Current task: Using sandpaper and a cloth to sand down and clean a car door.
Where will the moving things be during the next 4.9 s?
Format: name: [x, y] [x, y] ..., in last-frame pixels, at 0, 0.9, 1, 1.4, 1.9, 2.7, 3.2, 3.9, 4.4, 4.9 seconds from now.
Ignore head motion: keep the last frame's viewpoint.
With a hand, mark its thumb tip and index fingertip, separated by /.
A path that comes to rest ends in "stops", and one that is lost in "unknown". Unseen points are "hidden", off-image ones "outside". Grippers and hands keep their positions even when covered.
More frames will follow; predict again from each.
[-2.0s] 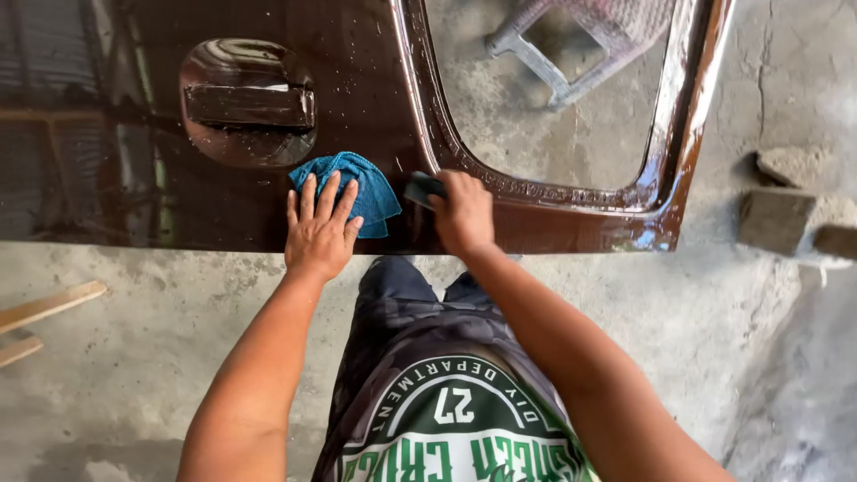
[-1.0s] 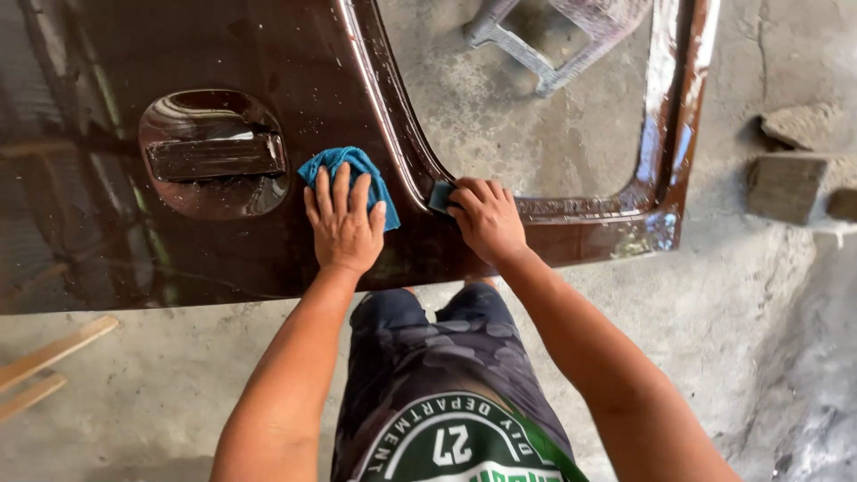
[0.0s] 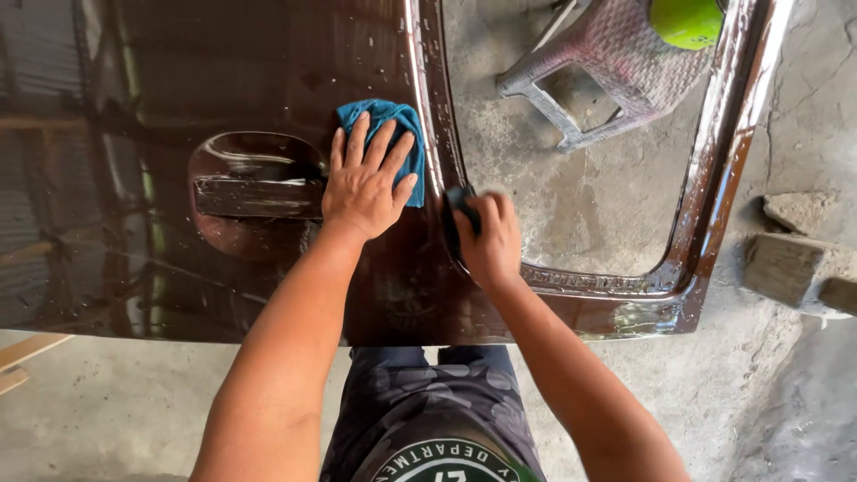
blue cloth: [382, 145] [355, 47] [356, 46] [362, 51] [359, 45] stops
dark folded sandpaper: [461, 210] [456, 168] [447, 119] [442, 70] [434, 4] outside [442, 107] [445, 126] [452, 71] outside
left hand: [414, 176]/[410, 134] [394, 80]/[382, 35] [394, 81]/[383, 34] [391, 93]/[390, 43] [388, 91]/[388, 40] stops
right hand: [459, 214]/[471, 202] [451, 176]/[463, 161] [441, 126]/[454, 110] [437, 78]/[450, 62] [429, 11]/outside outside [440, 111]/[453, 96] [443, 132]/[454, 117] [448, 79]/[459, 62] outside

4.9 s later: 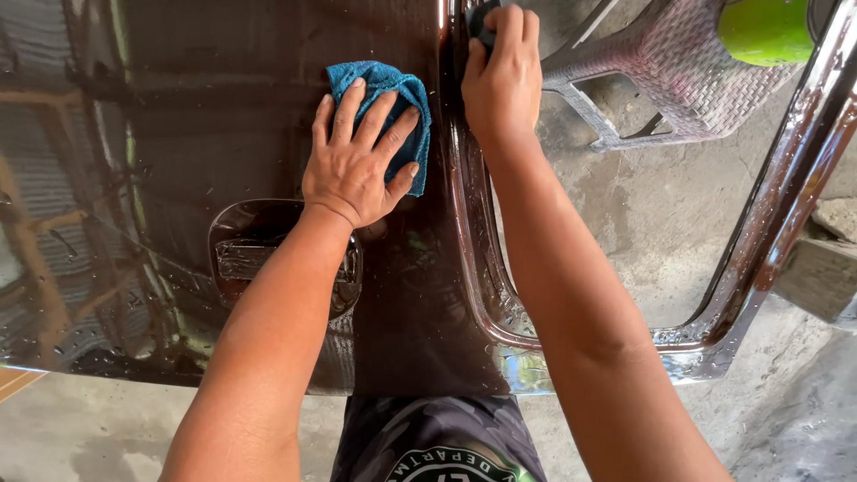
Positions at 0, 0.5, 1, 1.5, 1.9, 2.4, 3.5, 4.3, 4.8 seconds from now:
blue cloth: [380, 119] [379, 120] [380, 119] [383, 117] [464, 63] [485, 291] [424, 259] [400, 264] [384, 227]
dark folded sandpaper: [482, 24] [494, 208] [472, 139] [470, 51] [494, 270] [547, 302] [512, 315] [483, 224] [501, 305]
left hand: [415, 166]/[415, 111] [413, 167]/[413, 114] [413, 167]/[414, 113] [418, 166]/[419, 111] [469, 80]/[459, 27] [502, 339]/[505, 293] [443, 282]/[427, 236] [435, 298]/[416, 253] [423, 261]/[402, 210]
right hand: [474, 44]/[490, 26] [487, 213]/[500, 200] [464, 147]/[475, 132] [462, 69]/[474, 55] [490, 277]/[500, 263] [540, 303]/[551, 294] [514, 329]/[517, 306] [481, 237]/[487, 214] [502, 318]/[505, 295]

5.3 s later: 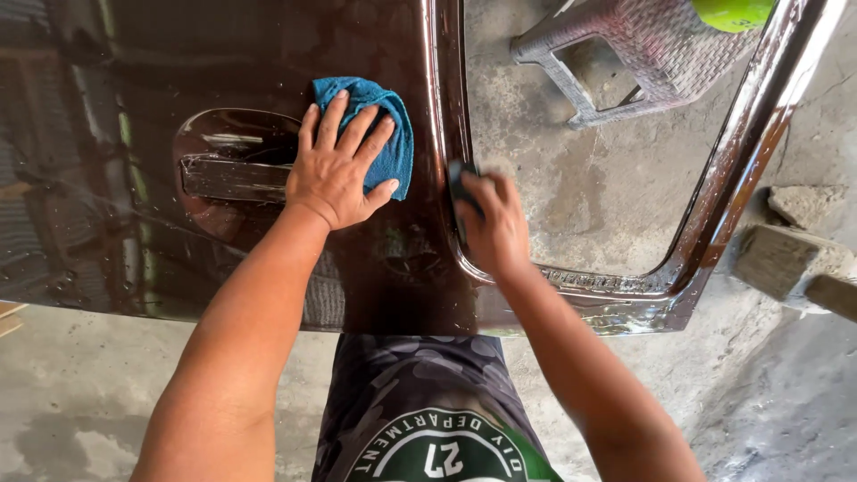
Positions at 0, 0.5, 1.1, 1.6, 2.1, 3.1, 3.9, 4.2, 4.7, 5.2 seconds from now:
blue cloth: [364, 131] [370, 123] [382, 129] [373, 204] [384, 133] [383, 143] [384, 143] [383, 145] [383, 142] [381, 138]
dark folded sandpaper: [463, 187] [447, 78] [453, 140] [460, 196] [447, 94] [459, 203] [468, 234] [443, 68] [472, 238] [459, 193]
left hand: [394, 182]/[387, 119] [403, 178]/[394, 112] [417, 180]/[400, 113] [373, 239]/[390, 217] [401, 188]/[400, 124] [397, 201]/[405, 139] stops
right hand: [462, 207]/[469, 179] [445, 98]/[453, 66] [451, 156]/[458, 128] [456, 209]/[463, 183] [444, 116]/[452, 83] [459, 219]/[464, 193] [467, 244]/[470, 218] [439, 85]/[447, 51] [472, 248]/[474, 223] [462, 214]/[465, 187]

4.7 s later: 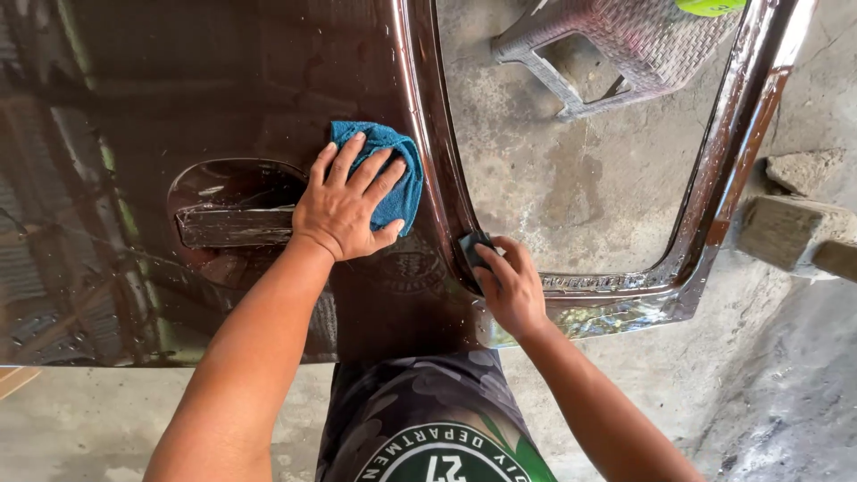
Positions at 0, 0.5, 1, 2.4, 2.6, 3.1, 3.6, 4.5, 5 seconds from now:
blue cloth: [378, 170] [375, 166] [375, 170] [378, 168] [378, 167] [407, 38] [453, 227] [441, 274] [407, 268]
dark folded sandpaper: [475, 254] [458, 214] [451, 184] [422, 20] [448, 98] [498, 254] [531, 278] [569, 292] [482, 281]
left hand: [399, 223]/[399, 162] [398, 220]/[397, 160] [400, 225]/[398, 164] [397, 220]/[398, 162] [398, 218]/[397, 157] [437, 91]/[429, 27] [473, 273]/[471, 223] [469, 304]/[453, 263] [449, 287]/[416, 253]
right hand: [476, 264]/[475, 240] [463, 234]/[463, 207] [454, 210]/[460, 181] [426, 42]/[425, 3] [448, 121]/[448, 85] [495, 270]/[501, 246] [526, 290]/[534, 268] [572, 305]/[570, 286] [500, 294]/[486, 281]

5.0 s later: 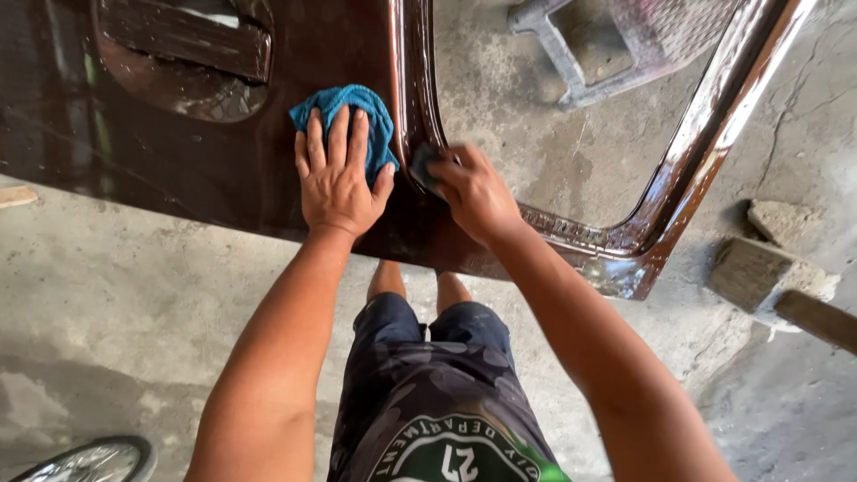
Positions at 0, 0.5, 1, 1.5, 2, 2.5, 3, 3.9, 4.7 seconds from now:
blue cloth: [347, 127] [345, 128] [345, 129] [379, 63] [526, 219] [384, 163] [333, 56] outside outside
dark folded sandpaper: [427, 166] [417, 132] [414, 106] [524, 204] [575, 217] [547, 217] [419, 129] outside outside
left hand: [390, 166]/[361, 113] [392, 163]/[360, 112] [392, 166]/[360, 112] [418, 115]/[403, 54] [539, 262]/[539, 220] [409, 199]/[406, 155] [369, 103]/[352, 37] outside outside
right hand: [443, 187]/[431, 167] [422, 155]/[417, 133] [416, 126]/[416, 101] [530, 221]/[526, 207] [569, 230]/[589, 204] [547, 229]/[556, 206] [420, 142]/[431, 116] outside outside

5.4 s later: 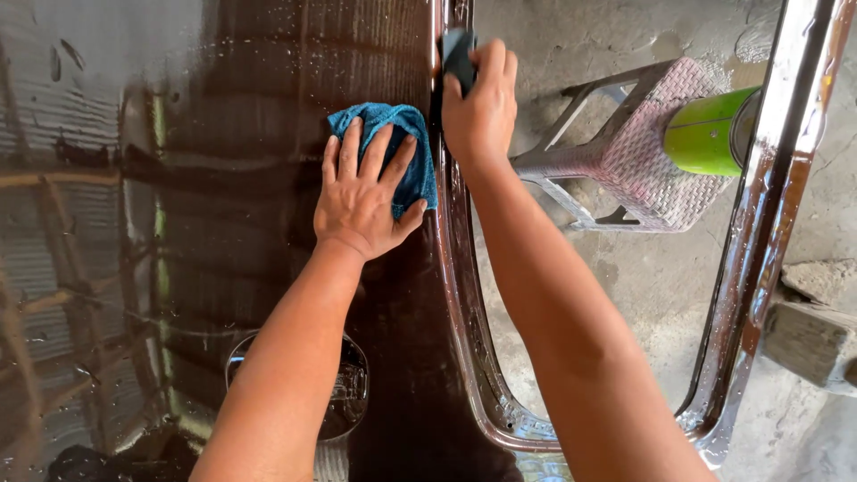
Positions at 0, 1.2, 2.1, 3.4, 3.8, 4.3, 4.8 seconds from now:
blue cloth: [384, 153] [384, 153] [386, 148] [387, 151] [387, 151] [424, 85] [451, 171]
dark folded sandpaper: [458, 59] [457, 178] [477, 67] [458, 103] [458, 125] [465, 272] [488, 316]
left hand: [423, 205]/[411, 138] [422, 205]/[411, 137] [423, 200]/[411, 134] [423, 202]/[409, 136] [422, 203]/[412, 136] [460, 134]/[452, 74] [487, 217]/[472, 162]
right hand: [452, 80]/[477, 59] [452, 185]/[471, 172] [473, 87]/[499, 71] [452, 115]/[476, 100] [455, 138]/[475, 127] [462, 282]/[481, 268] [482, 328]/[504, 310]

